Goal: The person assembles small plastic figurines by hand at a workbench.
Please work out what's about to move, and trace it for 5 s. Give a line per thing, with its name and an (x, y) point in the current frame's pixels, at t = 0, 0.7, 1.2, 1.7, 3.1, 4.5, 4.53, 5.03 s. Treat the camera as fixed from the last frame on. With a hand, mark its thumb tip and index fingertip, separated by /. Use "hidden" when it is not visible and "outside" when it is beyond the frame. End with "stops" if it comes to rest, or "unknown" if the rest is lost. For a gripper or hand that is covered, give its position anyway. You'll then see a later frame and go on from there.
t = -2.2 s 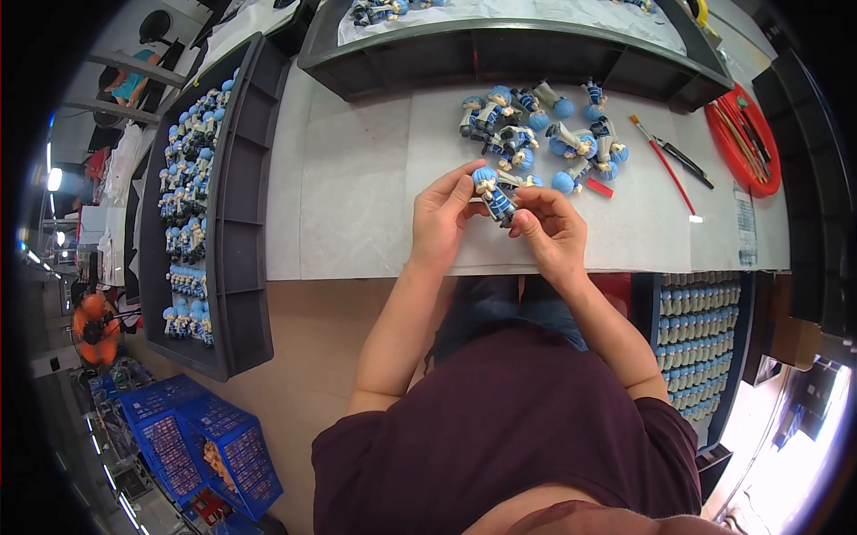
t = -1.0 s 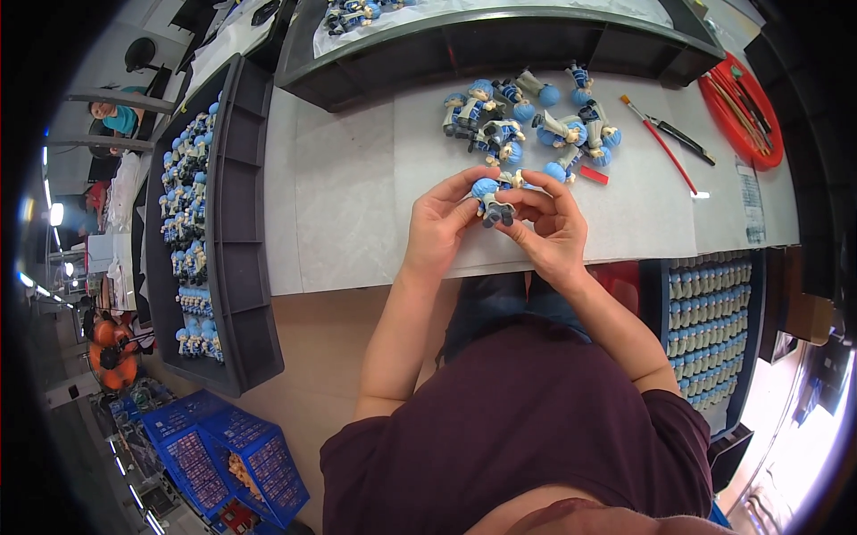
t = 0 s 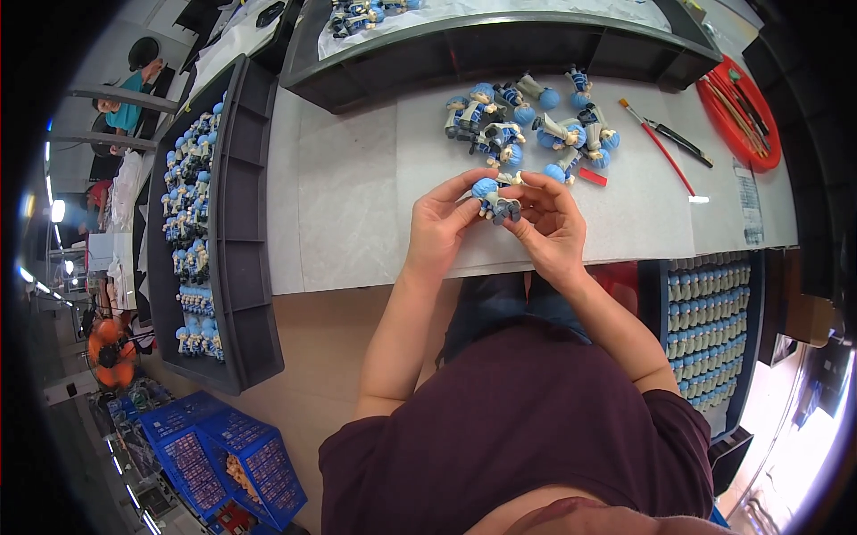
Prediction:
left hand: (480, 200)/(485, 170) (475, 199)/(478, 168) (470, 193)/(475, 168) (442, 187)/(468, 172) stops
right hand: (506, 220)/(522, 173) (506, 222)/(520, 177) (501, 225)/(519, 177) (492, 238)/(501, 200) stops

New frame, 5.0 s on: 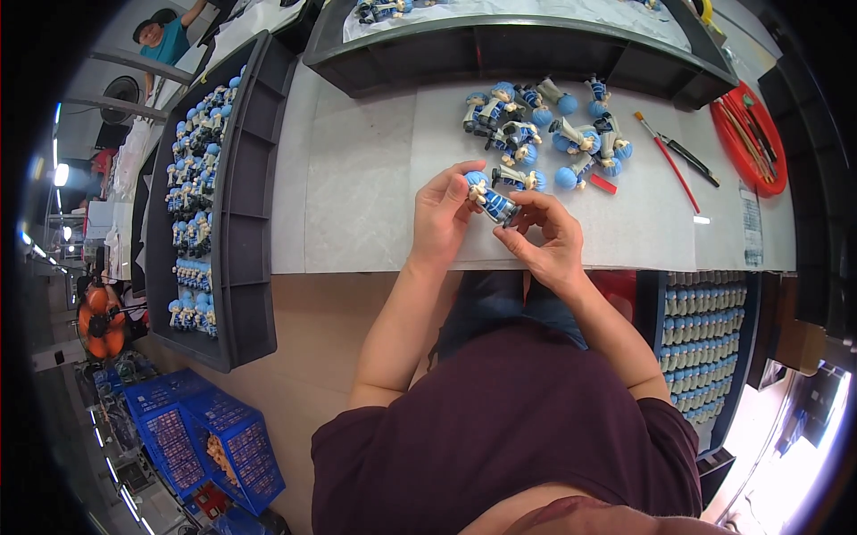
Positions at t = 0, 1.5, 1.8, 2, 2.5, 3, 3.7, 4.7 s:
blue-haired plastic figurine: (491, 199) (672, 446) (641, 451) hidden hidden hidden hidden hidden
blue-haired plastic figurine: (517, 179) (517, 179) (517, 179) (517, 179) (529, 155) (508, 189) (515, 196) (527, 205)
left hand: (456, 177)/(480, 162) (634, 300)/(645, 286) (638, 312)/(651, 302) (620, 301)/(634, 289) (546, 194)/(553, 173) (502, 170)/(499, 163) (496, 182)/(502, 162) (513, 219)/(506, 187)
right hand: (496, 235)/(509, 197) (672, 449)/(679, 446) (640, 453)/(647, 451) (643, 432)/(650, 429) (710, 322)/(715, 308) (521, 220)/(518, 190) (525, 228)/(535, 190) (578, 206)/(589, 180)

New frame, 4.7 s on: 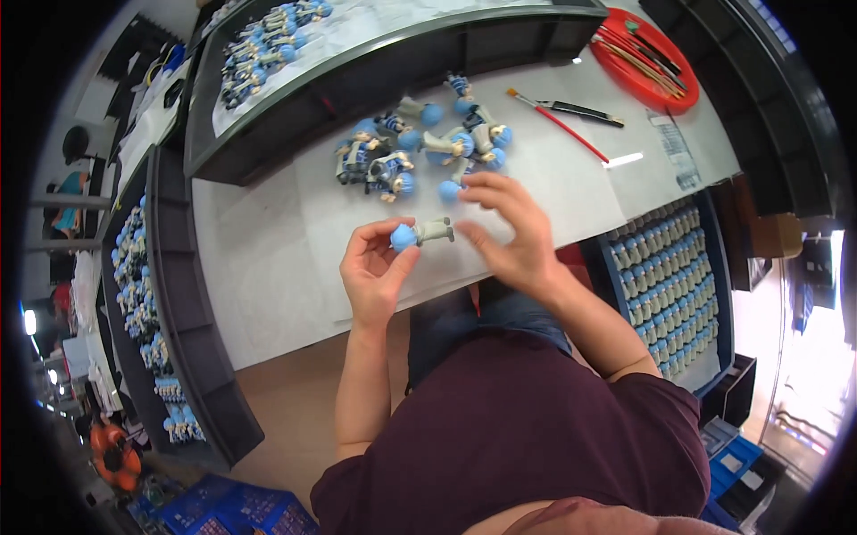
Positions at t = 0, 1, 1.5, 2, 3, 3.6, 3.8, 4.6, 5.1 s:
blue-haired plastic figurine: (422, 233) (474, 234) (472, 234) stops
small red sanding stick: hidden (511, 169) (516, 198) (497, 225) hidden hidden hidden (510, 217) (520, 215)
left hand: (414, 252)/(396, 224) (483, 256)/(467, 230) (487, 255)/(469, 229) (489, 259)/(472, 234) (489, 256)/(471, 228) (490, 260)/(474, 237) stops
right hand: (471, 214)/(469, 185) (515, 178)/(514, 163) (523, 203)/(515, 188) (497, 234)/(491, 208) (496, 236)/(478, 216) (485, 248)/(470, 233) (488, 243)/(481, 230) (518, 217)/(517, 207) (532, 211)/(515, 205)

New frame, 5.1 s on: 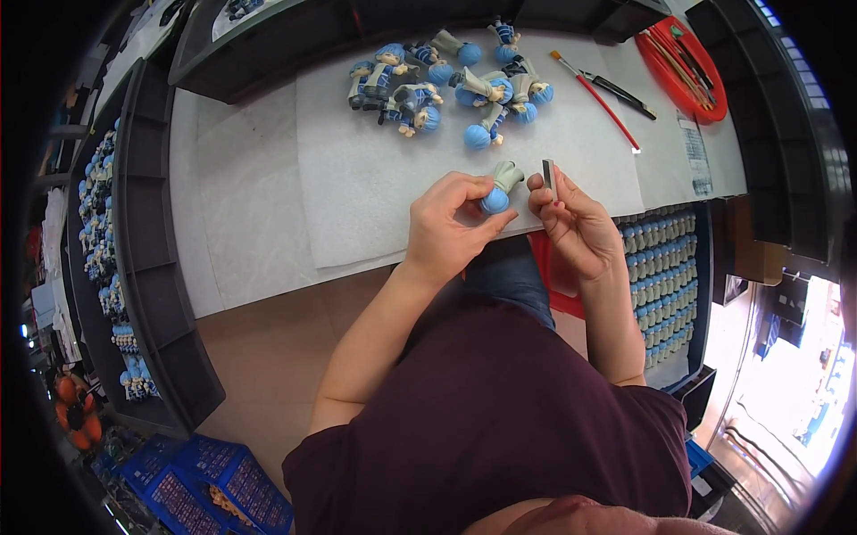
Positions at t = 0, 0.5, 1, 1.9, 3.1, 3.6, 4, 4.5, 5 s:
blue-haired plastic figurine: (501, 187) (503, 188) (501, 189) (500, 188) (498, 187) (500, 185) (498, 190) (519, 217) (689, 344)
small red sanding stick: (549, 178) (538, 181) (513, 181) (510, 180) (542, 184) (571, 161) (530, 157) stops
left hand: (509, 214)/(493, 191) (509, 215)/(493, 192) (510, 216)/(494, 192) (510, 215)/(492, 195) (506, 215)/(490, 194) (502, 213)/(489, 188) (481, 213)/(477, 168) (504, 212)/(501, 187) (580, 245)/(588, 222)
right hand: (562, 177)/(542, 167) (545, 187)/(543, 175) (521, 189)/(534, 173) (515, 184)/(548, 179) (548, 193)/(584, 194) (571, 170)/(597, 175) (531, 207)/(545, 168) (537, 247)/(555, 219) (680, 344)/(690, 345)

